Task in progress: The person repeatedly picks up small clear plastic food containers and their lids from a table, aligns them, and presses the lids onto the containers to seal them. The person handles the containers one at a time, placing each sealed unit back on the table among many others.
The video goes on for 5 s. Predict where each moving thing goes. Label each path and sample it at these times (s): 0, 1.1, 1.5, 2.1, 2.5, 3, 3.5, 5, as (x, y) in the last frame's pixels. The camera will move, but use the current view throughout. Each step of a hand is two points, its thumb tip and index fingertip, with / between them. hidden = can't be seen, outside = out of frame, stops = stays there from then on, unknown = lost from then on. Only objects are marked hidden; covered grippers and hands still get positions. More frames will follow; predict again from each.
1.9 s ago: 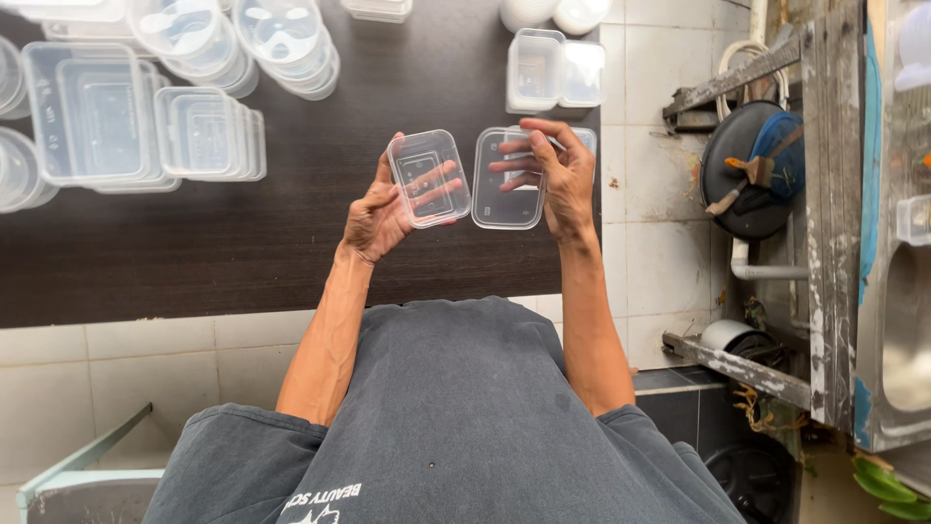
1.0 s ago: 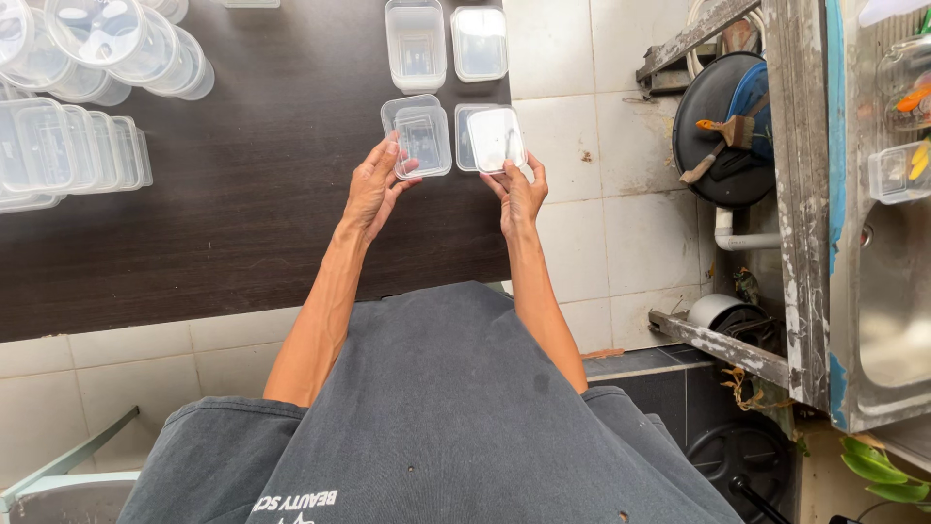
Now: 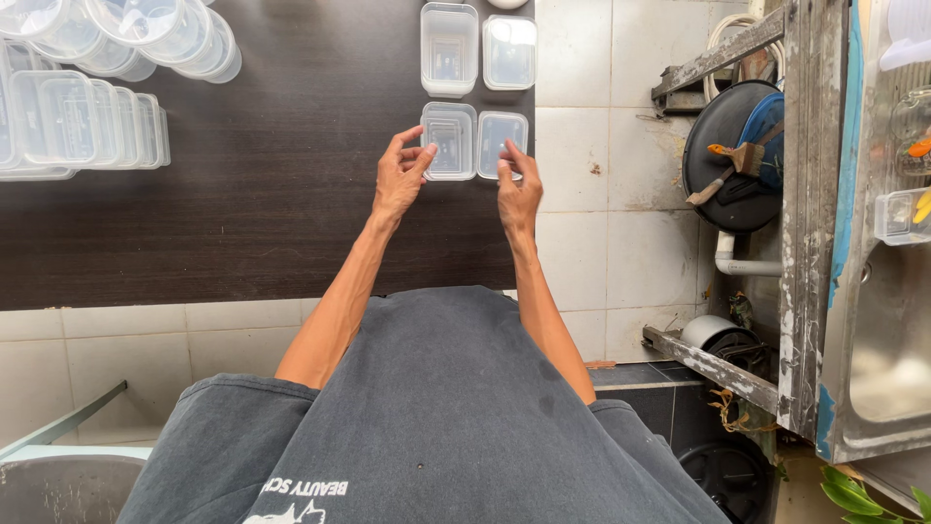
small clear rectangular container: hidden outside outside outside outside outside outside (232, 195)
clear rectangular lid: hidden outside outside outside outside outside outside (241, 192)
left hand: (434, 147)/(422, 129) (330, 140)/(319, 110) (261, 23)/outside outside outside outside outside (260, 225)/(255, 165)
right hand: (501, 162)/(506, 139) (409, 162)/(414, 132) (290, 47)/outside outside (309, 2)/outside outside (328, 42)/outside (235, 228)/(225, 194)

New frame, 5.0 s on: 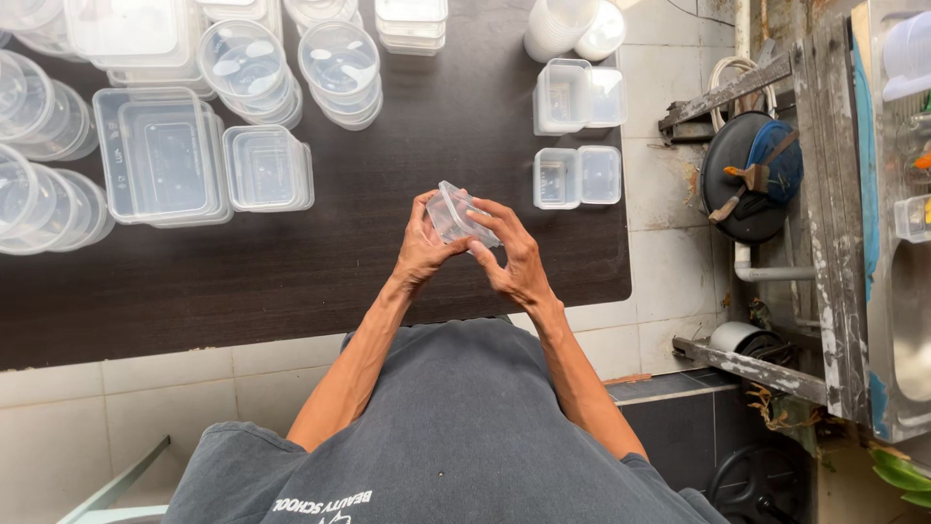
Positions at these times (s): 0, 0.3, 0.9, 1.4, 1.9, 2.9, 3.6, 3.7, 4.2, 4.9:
small clear rectangular container: (452, 218) (481, 221) (531, 235) (554, 220) (577, 197) (588, 166) (592, 163) (593, 163) (598, 163) (561, 176)
clear rectangular lid: (467, 214) (498, 216) (591, 243) (627, 237) (630, 176) (614, 163) (613, 163) (611, 163) (610, 177) (610, 177)
left hand: (472, 243)/(448, 194) (503, 247)/(477, 200) (517, 221)/(531, 203) (538, 197)/(558, 184) (593, 191)/(566, 166) (606, 160)/(573, 129) (606, 146)/(579, 124) (606, 143)/(580, 123) (599, 141)/(581, 122) (550, 166)/(529, 156)
right hand: (470, 245)/(468, 215) (492, 231)/(487, 210) (604, 212)/(591, 200) (666, 222)/(660, 208) (646, 203)/(656, 197) (617, 190)/(642, 181) (620, 191)/(642, 180) (620, 193)/(640, 182) (653, 177)/(640, 159) (588, 191)/(604, 169)

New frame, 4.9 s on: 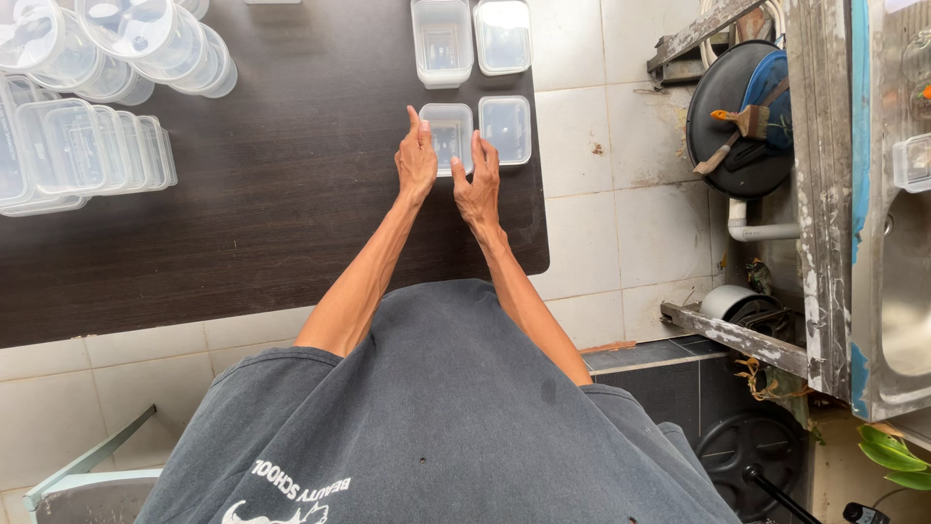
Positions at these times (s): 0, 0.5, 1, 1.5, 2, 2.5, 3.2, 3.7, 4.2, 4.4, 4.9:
small clear rectangular container: outside outside outside outside outside outside (338, 174) (343, 189) (343, 188) (337, 187) (329, 183)
clear rectangular lid: outside outside outside outside outside outside (347, 170) (352, 180) (354, 181) (347, 179) (336, 172)
left hand: (424, 128)/(410, 116) (410, 122)/(395, 102) (278, 39)/outside outside outside outside (283, 161)/(326, 142) (321, 198)/(315, 159) (356, 218)/(327, 150) (293, 231)/(303, 159) (277, 201)/(315, 159)
right hand: (453, 156)/(476, 128) (460, 159)/(480, 132) (343, 75)/(337, 26) (288, 8)/outside outside outside (380, 196)/(329, 167) (368, 189)/(360, 189) (336, 224)/(336, 190) (352, 210)/(332, 183) (365, 224)/(328, 199)

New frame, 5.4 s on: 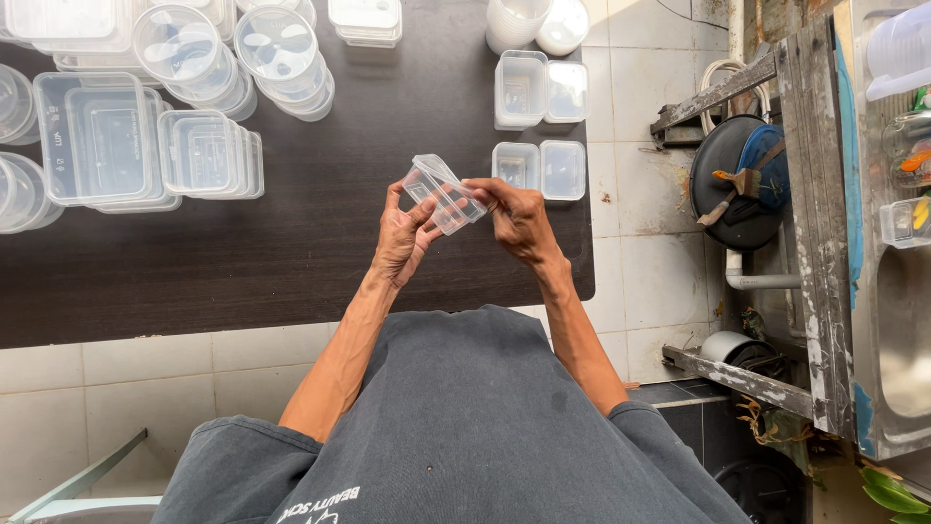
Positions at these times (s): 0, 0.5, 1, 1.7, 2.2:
small clear rectangular container: (442, 198) (456, 193) (464, 196) (456, 201) (517, 192)
clear rectangular lid: (451, 186) (463, 183) (475, 192) (475, 200) (553, 192)
left hand: (432, 205)/(419, 173) (453, 208)/(446, 163) (487, 223)/(456, 174) (448, 214)/(459, 173) (498, 176)/(504, 157)
right hand: (479, 194)/(466, 186) (489, 208)/(485, 194) (463, 205)/(468, 184) (477, 229)/(481, 194) (556, 211)/(561, 187)

